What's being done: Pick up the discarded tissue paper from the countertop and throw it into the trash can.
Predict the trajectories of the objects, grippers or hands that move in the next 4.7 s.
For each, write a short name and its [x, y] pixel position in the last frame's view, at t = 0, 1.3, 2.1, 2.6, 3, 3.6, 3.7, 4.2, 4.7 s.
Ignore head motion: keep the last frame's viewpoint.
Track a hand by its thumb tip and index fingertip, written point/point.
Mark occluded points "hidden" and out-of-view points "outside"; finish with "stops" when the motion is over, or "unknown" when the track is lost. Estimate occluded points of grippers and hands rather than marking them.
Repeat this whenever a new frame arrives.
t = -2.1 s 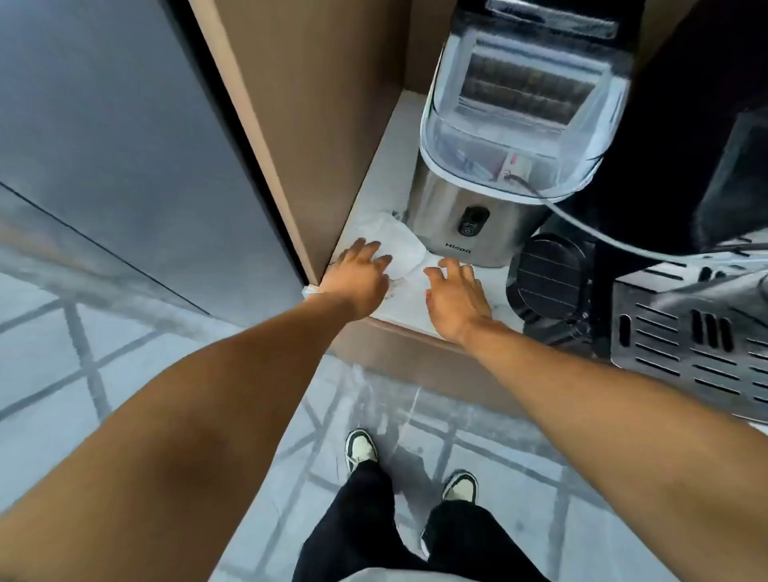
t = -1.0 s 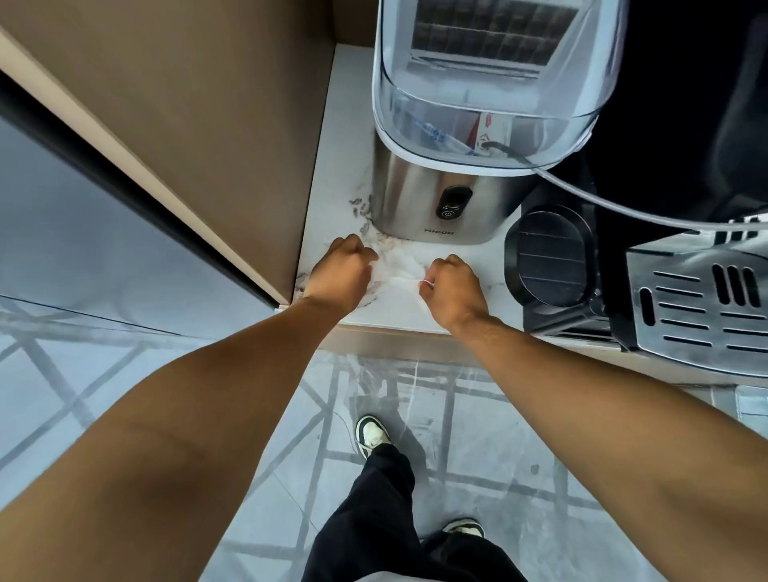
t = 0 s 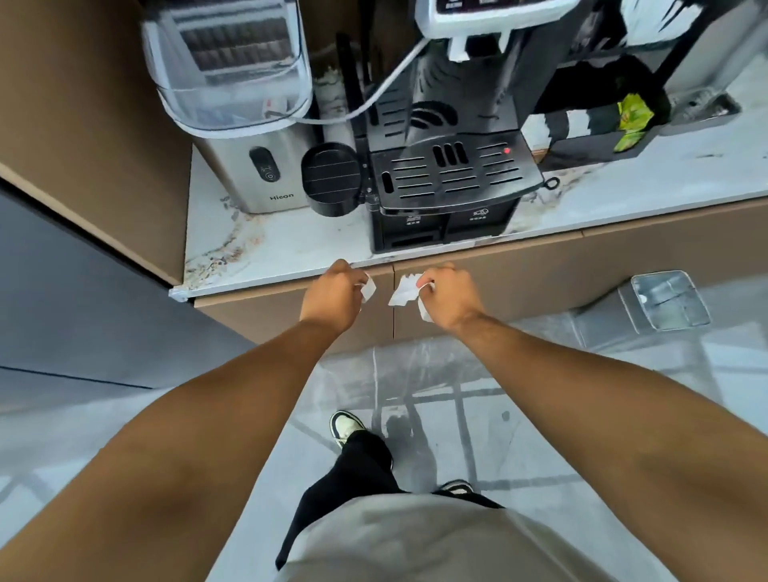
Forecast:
crumpled white tissue: [403, 290] outside outside outside [740, 286] [663, 315] [655, 316] [644, 313] [640, 316]
left hand: [355, 291]/[370, 291] [743, 260]/[747, 269] outside outside [763, 271]/[758, 265] [682, 296]/[679, 296] [673, 298]/[672, 298] [666, 301]/[658, 296] [708, 278]/[688, 271]
right hand: [433, 287]/[422, 288] outside outside outside outside [712, 306]/[703, 303] [701, 309]/[693, 306] [680, 306]/[678, 297] [715, 282]/[714, 276]

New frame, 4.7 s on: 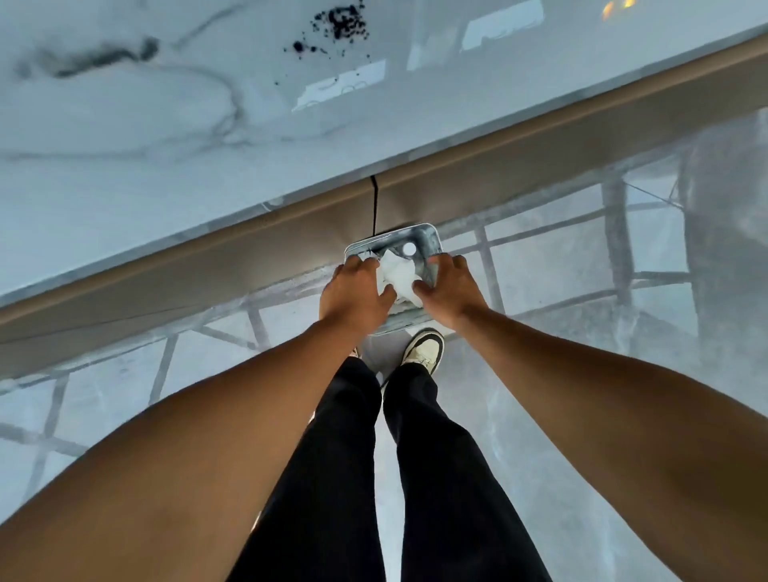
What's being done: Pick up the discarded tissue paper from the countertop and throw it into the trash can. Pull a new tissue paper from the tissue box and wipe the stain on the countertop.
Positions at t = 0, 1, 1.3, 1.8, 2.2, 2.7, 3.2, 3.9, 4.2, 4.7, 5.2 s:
left hand: [391, 287]/[377, 265] [542, 180]/[504, 144] outside unknown
right hand: [417, 282]/[431, 258] [589, 192]/[631, 144] outside unknown

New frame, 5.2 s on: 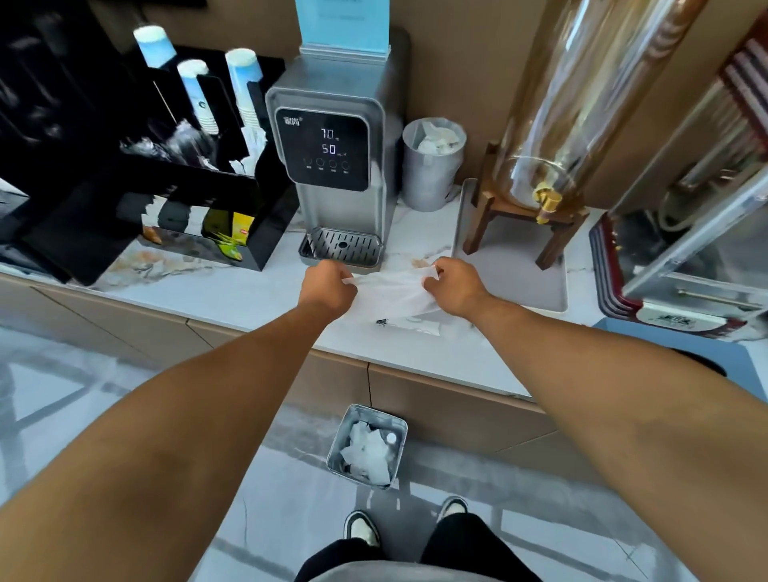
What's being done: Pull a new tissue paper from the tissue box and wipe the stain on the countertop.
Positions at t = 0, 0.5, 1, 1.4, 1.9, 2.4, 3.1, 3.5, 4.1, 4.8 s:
white tissue sheet: [390, 294] [383, 274] [375, 292] [365, 295] [361, 297] [370, 293] [361, 308] [376, 296] [387, 319] [380, 329]
left hand: [342, 288]/[349, 291] [343, 264]/[351, 268] [339, 278]/[346, 274] [318, 285]/[318, 278] [313, 289]/[307, 270] [331, 296]/[311, 275] [334, 301]/[338, 279] stops
right hand: [427, 278]/[437, 284] [416, 264]/[425, 268] [404, 276]/[409, 279] [389, 277]/[396, 267] [372, 287]/[376, 281] [386, 285]/[378, 279] [369, 302]/[371, 300] [390, 296]/[387, 298] [396, 326]/[393, 330] [392, 328]/[392, 329]

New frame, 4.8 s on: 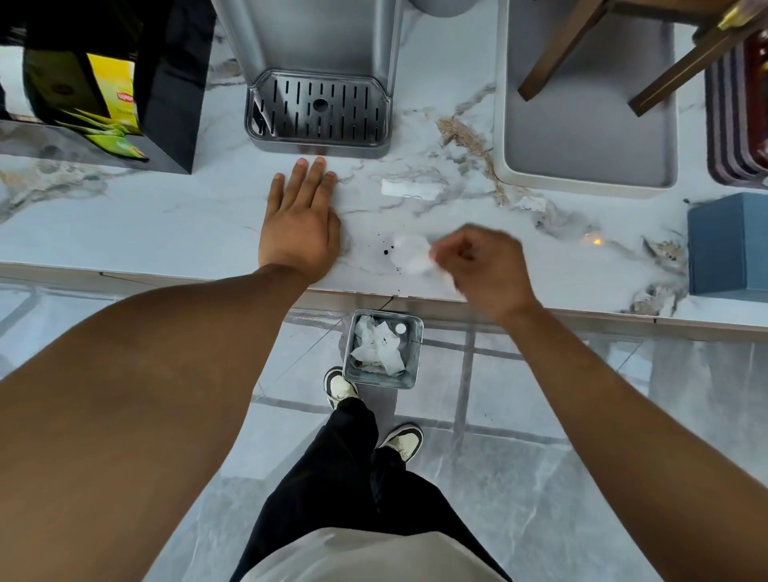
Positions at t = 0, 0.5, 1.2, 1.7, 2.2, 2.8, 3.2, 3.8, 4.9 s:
white tissue sheet: [413, 254] [395, 202] [398, 323] [361, 191] [378, 329] [401, 167] [379, 298] [329, 177] [452, 250]
left hand: [328, 210]/[325, 175] [327, 210]/[325, 174] [328, 211]/[325, 174] [325, 212]/[325, 174] [326, 210]/[325, 174] [326, 210]/[325, 175] [326, 211]/[325, 175] [312, 210]/[309, 169] [316, 213]/[315, 172]
right hand: [433, 254]/[435, 256] [412, 208]/[410, 210] [418, 318]/[418, 320] [382, 190]/[379, 191] [390, 315]/[387, 313] [425, 167]/[419, 164] [396, 288]/[390, 286] [350, 176]/[341, 169] [476, 259]/[470, 250]

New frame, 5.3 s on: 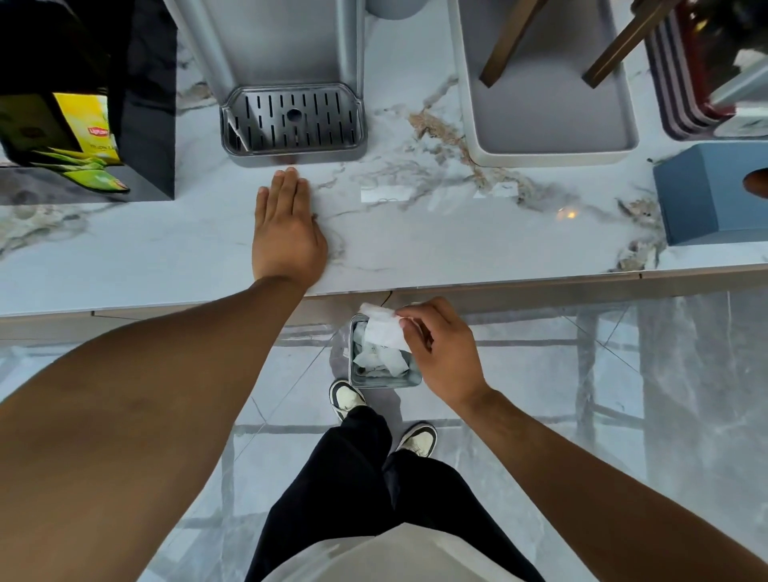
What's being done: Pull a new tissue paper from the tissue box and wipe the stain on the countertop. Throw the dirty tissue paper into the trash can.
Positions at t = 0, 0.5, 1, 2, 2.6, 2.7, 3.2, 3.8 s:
white tissue sheet: [384, 328] [375, 256] [371, 245] [394, 297] [408, 355] [405, 359] [389, 362] [387, 364]
left hand: [305, 220]/[298, 181] [311, 257]/[318, 234] [337, 248]/[316, 229] [343, 309]/[344, 304] [371, 370]/[354, 354] [371, 373]/[362, 360] [360, 369]/[361, 365] [359, 370]/[361, 374]
right hand: [408, 322]/[401, 316] [399, 251]/[396, 235] [423, 232]/[433, 202] [436, 296]/[437, 297] [444, 357]/[451, 345] [441, 359]/[445, 353] [419, 353]/[418, 356] [415, 356]/[417, 359]

